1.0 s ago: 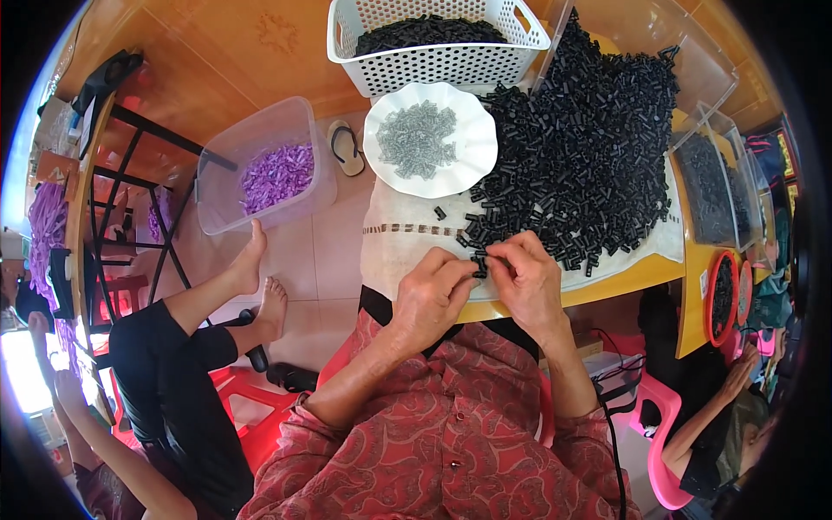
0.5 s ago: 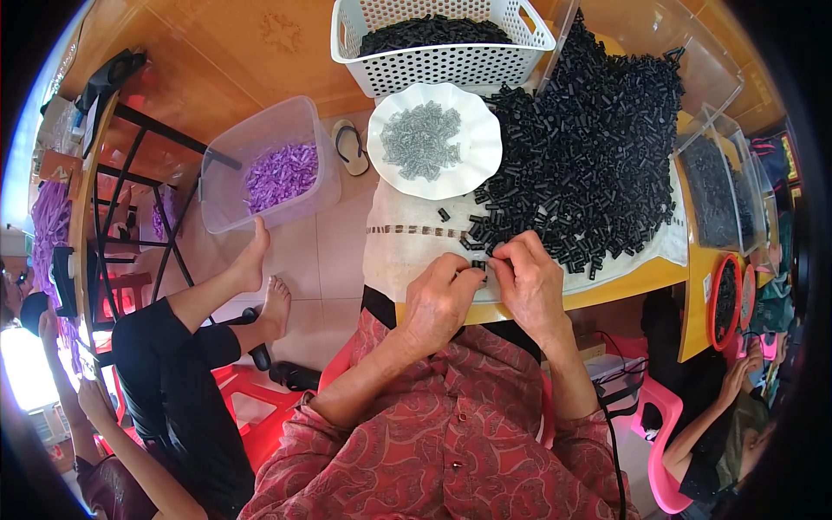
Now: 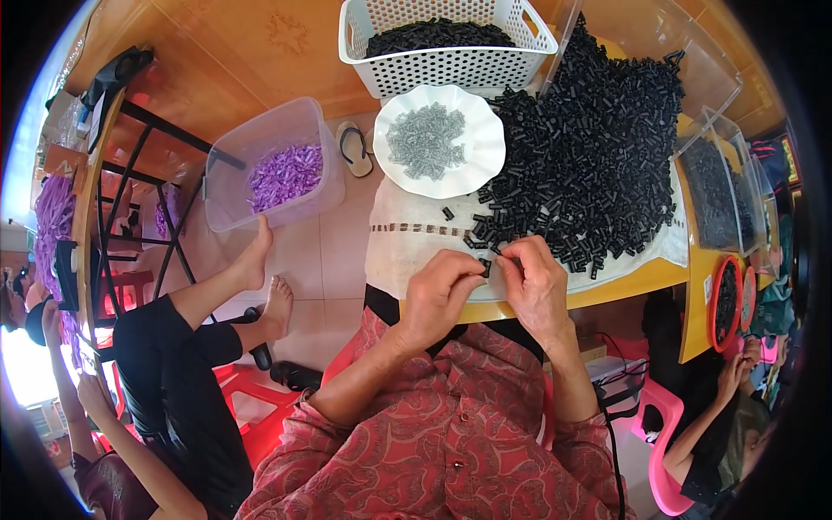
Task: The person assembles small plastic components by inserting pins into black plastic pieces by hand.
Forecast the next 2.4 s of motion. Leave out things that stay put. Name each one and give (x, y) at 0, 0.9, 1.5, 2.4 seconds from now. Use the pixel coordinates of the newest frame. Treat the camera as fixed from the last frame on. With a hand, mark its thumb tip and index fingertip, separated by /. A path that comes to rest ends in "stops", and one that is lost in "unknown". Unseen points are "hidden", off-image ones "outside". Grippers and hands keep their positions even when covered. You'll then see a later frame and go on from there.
small black plastic piece: (485, 268) (475, 260) (440, 243) (428, 233)
left hand: (474, 279)/(475, 272) (459, 266)/(471, 247) (434, 249)/(440, 233) (417, 235)/(429, 216)
right hand: (506, 260)/(512, 257) (489, 272)/(490, 261) (472, 274)/(468, 268) (459, 187)/(452, 177)

